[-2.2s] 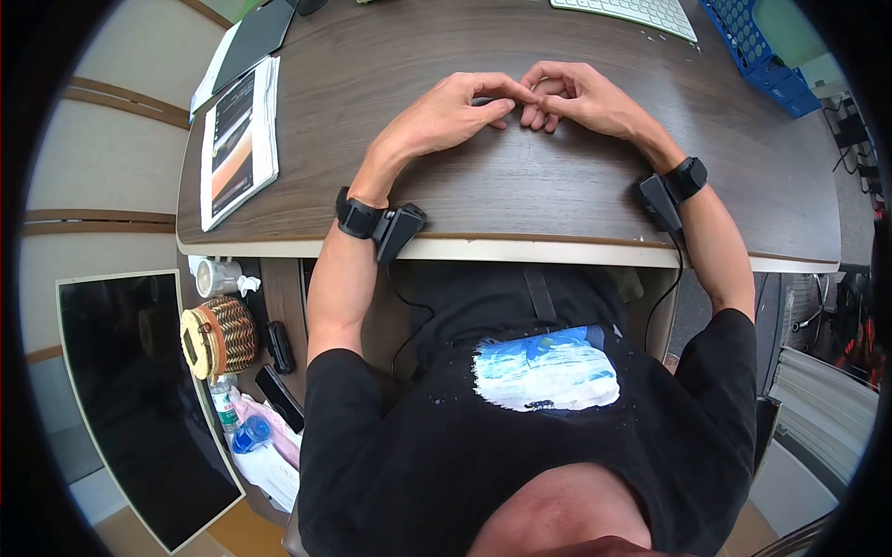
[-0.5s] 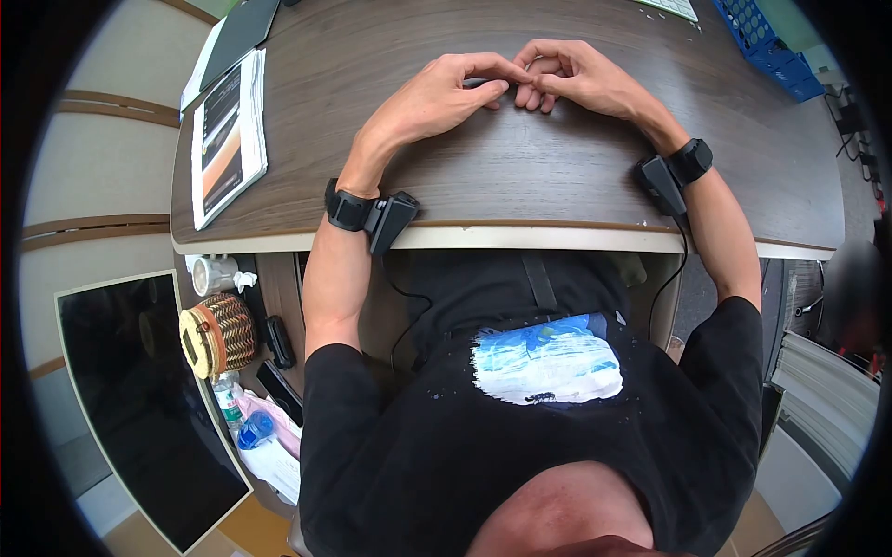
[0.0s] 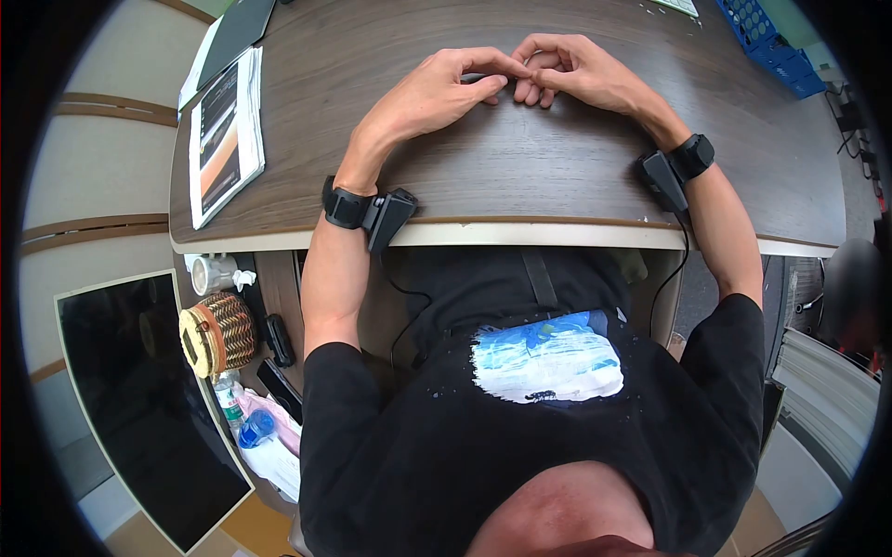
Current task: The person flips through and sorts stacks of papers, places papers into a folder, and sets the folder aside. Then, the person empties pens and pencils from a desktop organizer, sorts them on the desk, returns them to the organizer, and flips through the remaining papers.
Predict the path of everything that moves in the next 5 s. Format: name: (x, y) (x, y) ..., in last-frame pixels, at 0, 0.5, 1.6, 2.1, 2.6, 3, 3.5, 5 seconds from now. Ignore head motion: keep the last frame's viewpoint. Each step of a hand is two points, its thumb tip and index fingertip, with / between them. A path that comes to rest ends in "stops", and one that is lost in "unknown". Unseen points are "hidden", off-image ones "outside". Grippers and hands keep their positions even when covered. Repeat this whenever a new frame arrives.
left hand: (506, 83)/(521, 77) (507, 83)/(521, 77) (508, 83)/(523, 76) (508, 83)/(523, 76) (506, 83)/(521, 77) (506, 80)/(517, 69) (504, 66)/(509, 69) (251, 137)/(248, 118)

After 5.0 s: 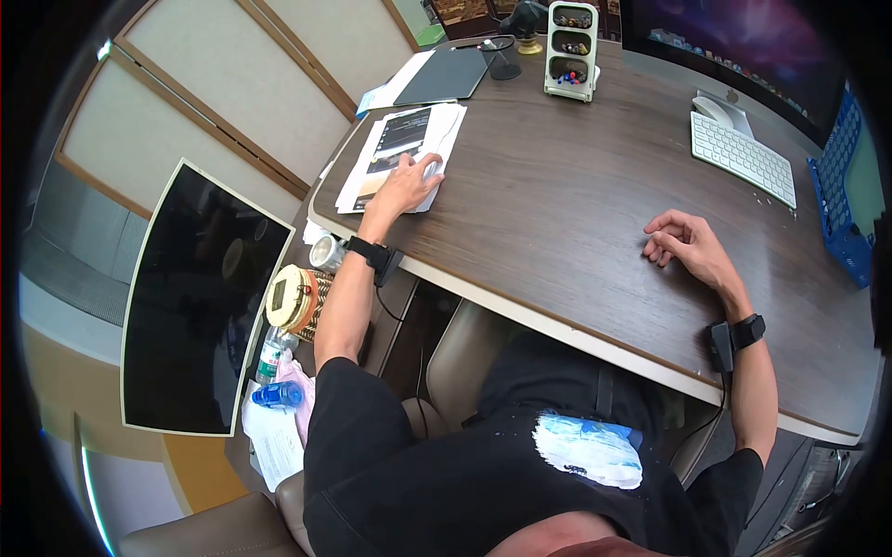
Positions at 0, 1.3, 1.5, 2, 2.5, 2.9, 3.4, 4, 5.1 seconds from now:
bunch of pens: (569, 77) (569, 77) (569, 77) (560, 78) (559, 73) (558, 68) (653, 131) (652, 138) (654, 144)
bunch of yellow and dark pencils: (571, 47) (571, 47) (571, 47) (571, 47) (571, 47) (571, 47) (571, 47) hidden (603, 143)
left hand: (438, 177)/(441, 160) (508, 113)/(488, 82) (559, 93)/(525, 66) (581, 75)/(549, 77) (558, 80)/(546, 83) (544, 92)/(521, 98) (622, 64)/(600, 42) (532, 50)/(532, 50) (620, 132)/(613, 119)
right hand: (657, 233)/(649, 234) (660, 233)/(650, 234) (658, 230)/(647, 232) (647, 212)/(637, 218) (603, 144)/(594, 155) (626, 114)/(600, 133) (643, 111)/(631, 118) stops

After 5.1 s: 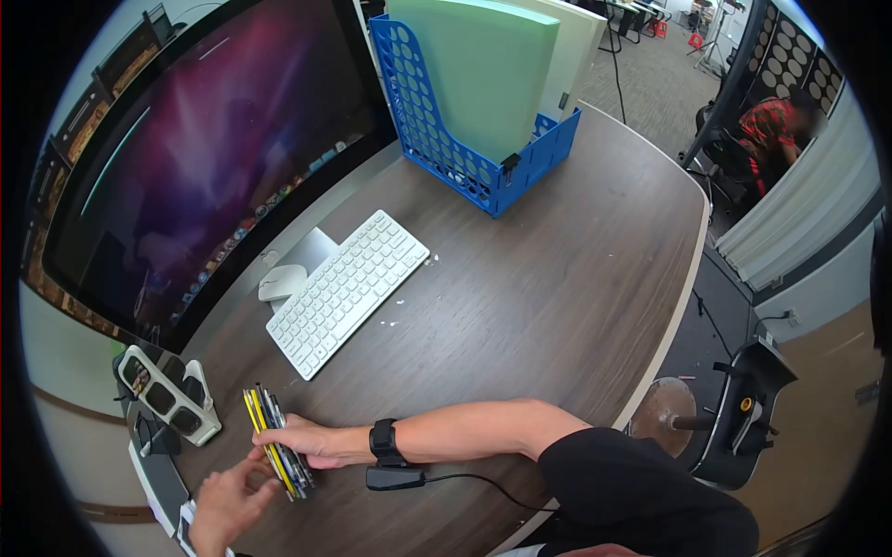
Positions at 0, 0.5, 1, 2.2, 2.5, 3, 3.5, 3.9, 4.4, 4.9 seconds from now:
bunch of yellow and dark pencils: (270, 443) (285, 438) stops
left hand: (271, 492)/(254, 473) (134, 410)/(113, 398) (148, 373)/(133, 362) (146, 373)/(145, 364) (149, 374)/(144, 369) (146, 374)/(141, 370) (147, 384)/(143, 382) (147, 385)/(139, 383) (150, 384)/(144, 385) (158, 395)/(145, 390)

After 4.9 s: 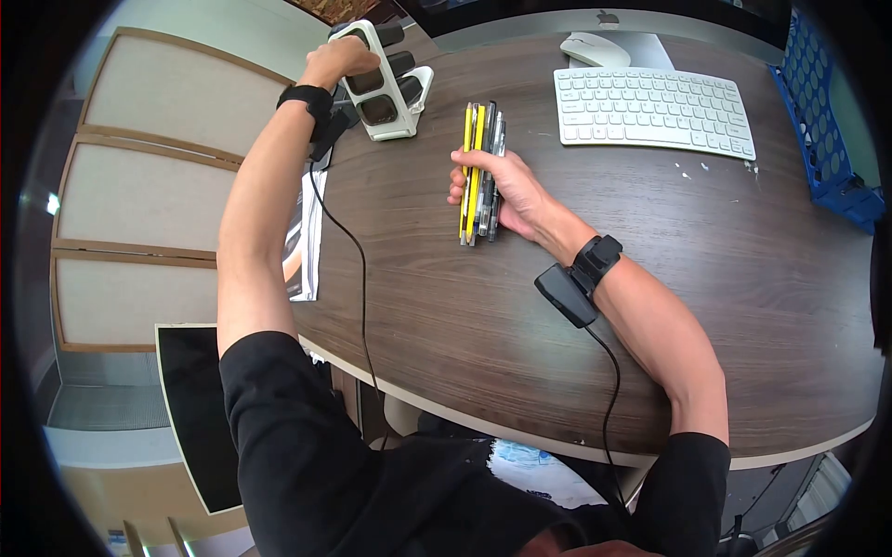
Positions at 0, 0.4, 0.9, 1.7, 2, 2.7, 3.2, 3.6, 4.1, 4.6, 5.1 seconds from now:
white three-slot desktop organizer: (375, 82) (378, 81) (374, 87) (375, 86) (375, 85) (370, 95) (354, 119) stops
bunch of yellow and dark pencils: (471, 174) (472, 173) (472, 174) (471, 174) (471, 173) (469, 169) (469, 170) (468, 172) (461, 182) (475, 141) (467, 181)
bunch of natural wood pencils: hidden hidden (354, 50) hidden hidden (337, 66) (320, 86) (310, 96) (339, 121) (461, 166) (464, 183)
left hand: (367, 64)/(355, 56) (364, 51)/(353, 50) (345, 60)/(334, 67) (360, 48)/(344, 53) (356, 48)/(346, 50) (347, 50)/(339, 59) (301, 77)/(303, 85) (284, 95)/(285, 105) (305, 122)/(305, 126) (473, 202)/(453, 190) (385, 187)/(356, 180)

